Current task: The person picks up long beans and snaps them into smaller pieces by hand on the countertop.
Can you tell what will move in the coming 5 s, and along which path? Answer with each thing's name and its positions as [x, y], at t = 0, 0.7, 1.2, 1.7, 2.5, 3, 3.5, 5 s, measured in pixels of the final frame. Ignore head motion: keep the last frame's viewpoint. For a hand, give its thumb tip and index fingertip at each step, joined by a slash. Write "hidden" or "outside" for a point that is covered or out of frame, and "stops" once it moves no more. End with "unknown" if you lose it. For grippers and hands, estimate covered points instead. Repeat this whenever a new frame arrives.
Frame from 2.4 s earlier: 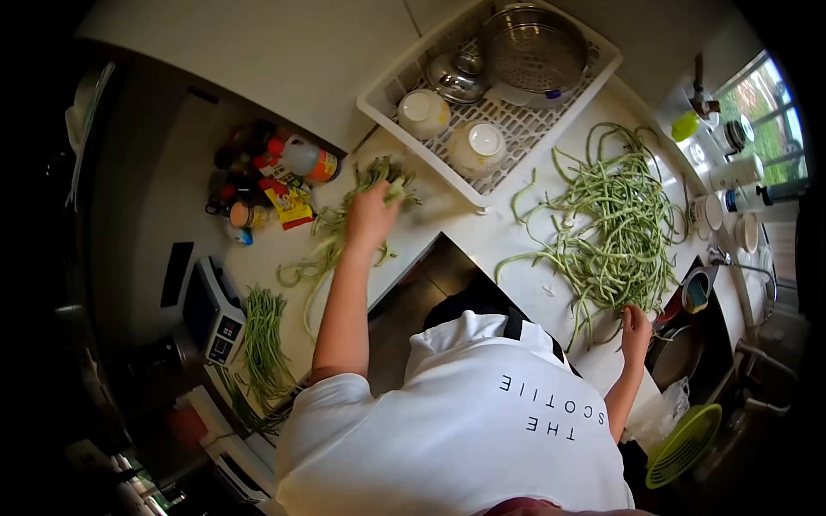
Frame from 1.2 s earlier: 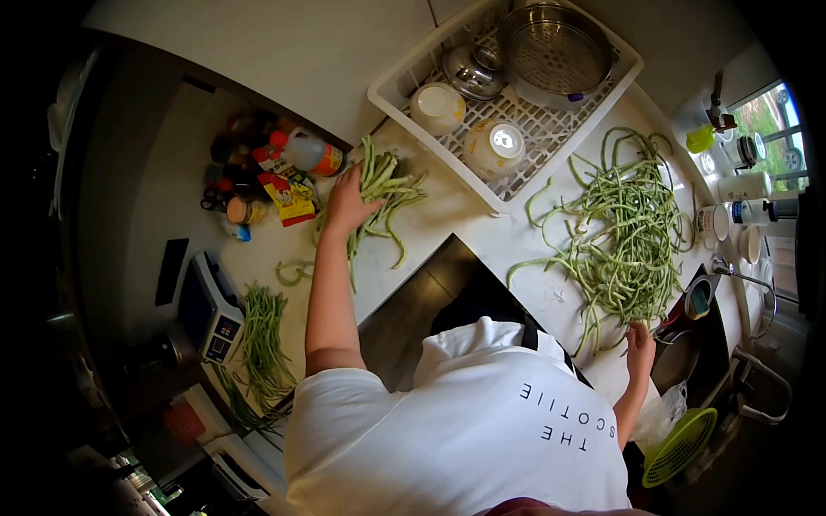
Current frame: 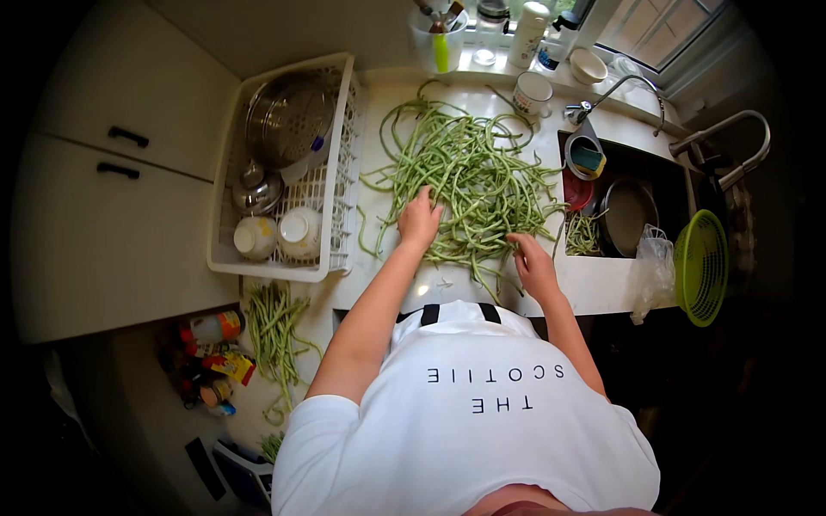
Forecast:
thick pale long bean: [426, 200] [432, 161] [428, 207] [447, 247] [448, 254] [457, 242] [433, 242] [434, 269]
left hand: [439, 206]/[427, 186] [460, 213]/[457, 199] [470, 227]/[472, 226] [484, 259]/[480, 257] [496, 249]/[489, 249] [419, 193]/[436, 200] [348, 181]/[361, 182] [472, 283]/[468, 282]
right hand: [520, 253]/[512, 237] [475, 256]/[474, 236] [501, 250]/[500, 243] [503, 259]/[504, 252] [503, 249]/[504, 252] [532, 236]/[532, 234] [576, 228]/[590, 199] [478, 282]/[485, 285]

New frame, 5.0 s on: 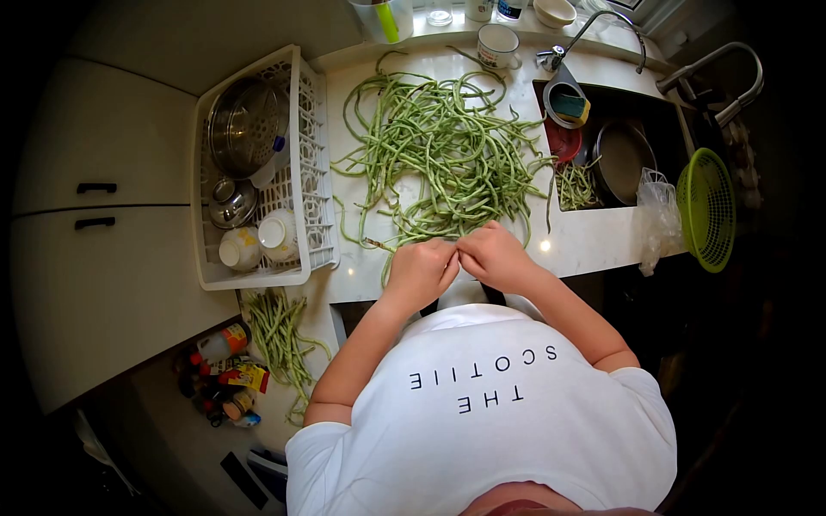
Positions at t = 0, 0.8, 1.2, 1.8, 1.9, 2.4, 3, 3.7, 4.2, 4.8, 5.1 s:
thick pale long bean: [413, 252] [409, 239] [385, 233] [353, 259] [357, 255] [446, 237] [416, 225] [431, 233] [349, 217] [342, 235] [401, 252]
curved green long bean: hidden hidden hidden [475, 251] [477, 254] [461, 209] [451, 185] [458, 202] [391, 229] [390, 236] [441, 216]
left hand: [456, 260]/[452, 260] [451, 219]/[452, 223] [318, 192]/[333, 195] [320, 207]/[333, 193] [320, 211]/[337, 198] [445, 208]/[457, 190] [422, 202]/[422, 184] [450, 210]/[451, 202] [358, 179]/[375, 177] [333, 197]/[352, 196] [367, 229]/[384, 222]
right hand: [463, 259]/[472, 260] [465, 228]/[472, 230] [513, 209]/[506, 199] [490, 248]/[499, 248] [480, 262]/[486, 257] [474, 208]/[462, 220] [491, 208]/[478, 213] [478, 211]/[475, 212] [541, 185]/[536, 150] [478, 243]/[476, 239] [517, 193]/[512, 195]

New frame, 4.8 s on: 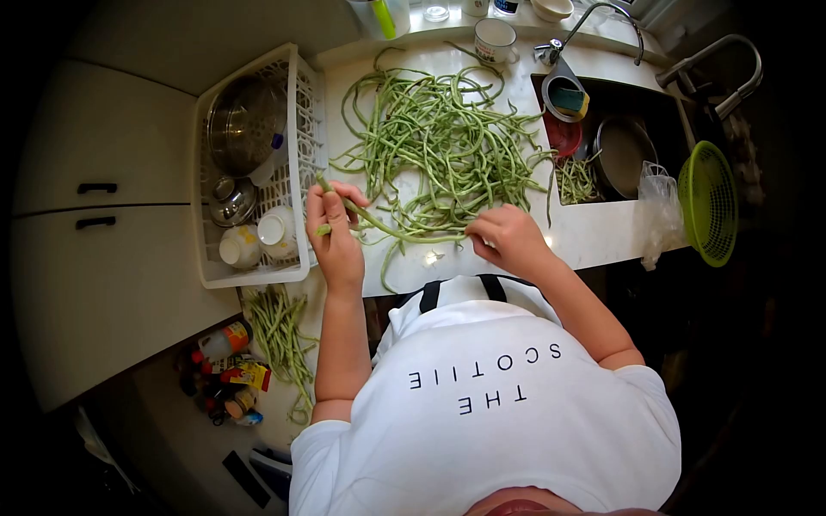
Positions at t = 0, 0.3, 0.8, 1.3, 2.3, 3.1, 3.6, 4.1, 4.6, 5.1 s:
thick pale long bean: [338, 228] [397, 245] [327, 234] [331, 258] [352, 265] [327, 282] [328, 283] [298, 314] hidden hidden
curved green long bean: [387, 230] [439, 209] [339, 216] [344, 239] [363, 235] [358, 312] [360, 314] [338, 342] hidden hidden
left hand: [329, 191]/[348, 190] [363, 223]/[380, 215] [261, 222]/[272, 212] [273, 226]/[291, 209] [301, 232]/[327, 213] [311, 457]/[304, 455] [326, 464]/[312, 472] [306, 325]/[321, 314] [256, 323]/[249, 318] [440, 218]/[447, 225]
right hand: [477, 237]/[474, 233] [516, 187]/[511, 188] [510, 208]/[501, 194] [444, 207]/[439, 203] [397, 249]/[393, 232] [350, 307]/[360, 304] [350, 304]/[357, 303] [339, 332]/[331, 324] [430, 222]/[419, 216] [468, 220]/[466, 201]

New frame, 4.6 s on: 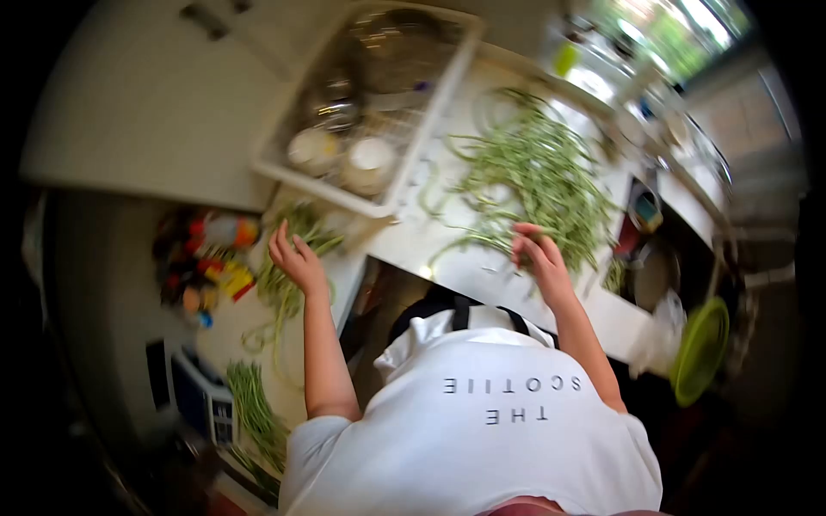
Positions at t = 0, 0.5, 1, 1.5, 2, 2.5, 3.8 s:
plump light green long bean: hidden [555, 247] [544, 271] [547, 262] [518, 219] [546, 256] [498, 203]
left hand: [295, 232]/[290, 223] [547, 243]/[543, 251] [543, 274]/[543, 268] [556, 252]/[557, 247] [524, 184]/[526, 182] [554, 240]/[571, 227] [506, 197]/[508, 197]
right hand: [528, 240]/[518, 231] [569, 257]/[573, 242] [550, 281]/[551, 279] [551, 266]/[545, 276] [627, 273]/[632, 267] [543, 274]/[546, 271] [603, 254]/[610, 242]

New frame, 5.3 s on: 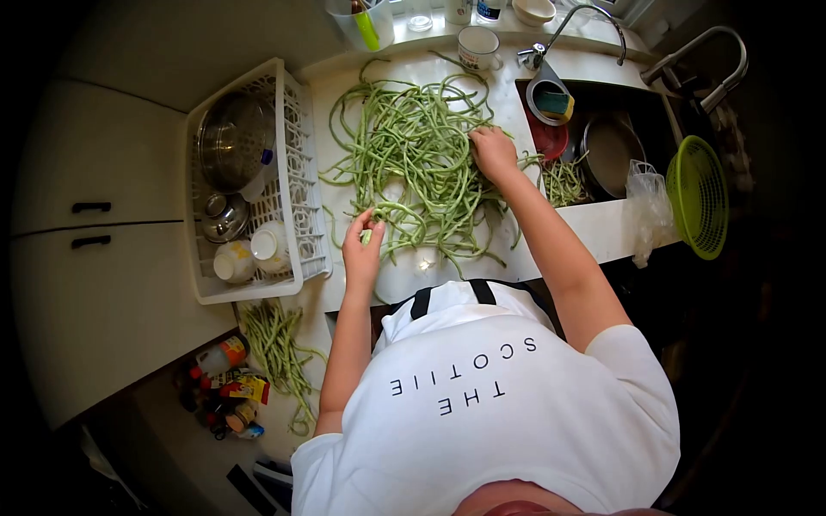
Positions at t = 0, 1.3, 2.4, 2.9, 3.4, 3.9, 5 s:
plump light green long bean: [369, 232] [424, 202] [435, 231] [411, 222] [386, 227] [407, 233] [422, 256]
left hand: [378, 223]/[370, 211] [409, 212]/[401, 201] [431, 238]/[431, 232] [393, 199]/[392, 196] [352, 198]/[357, 193] [382, 193]/[403, 190] [423, 211]/[440, 214]
right hand: [474, 143]/[473, 141] [468, 207]/[456, 209] [442, 235]/[449, 235] [456, 224]/[453, 236] [575, 184]/[580, 172] [437, 242]/[431, 232] [565, 177]/[566, 161]

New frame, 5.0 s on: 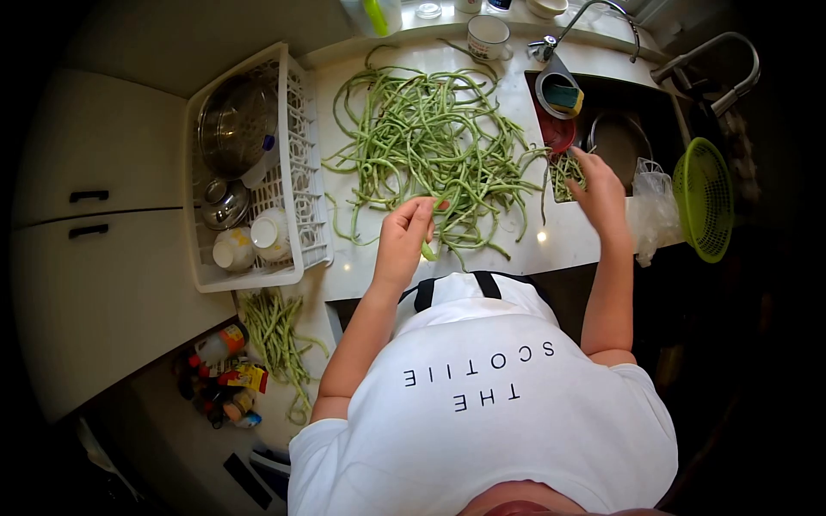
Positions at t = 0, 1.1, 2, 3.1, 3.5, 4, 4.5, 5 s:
plump light green long bean: [427, 248] [434, 250] [366, 234] [356, 261] [289, 339] hidden hidden hidden
long green bean: hidden hidden [506, 192] [503, 200] [486, 198] [472, 190] [522, 163] [450, 205]
left hand: [429, 202]/[447, 205] [429, 207]/[429, 209] [333, 197]/[344, 208] [330, 219]/[346, 215] [267, 329]/[267, 324] [219, 335]/[228, 321] [242, 269]/[250, 251] [433, 219]/[435, 217]
right hand: [574, 173]/[576, 156] [457, 229]/[451, 241] [511, 196]/[513, 186] [567, 174]/[566, 168] [525, 147]/[521, 150] [516, 157]/[508, 145] [668, 152]/[652, 124] [476, 195]/[454, 178]

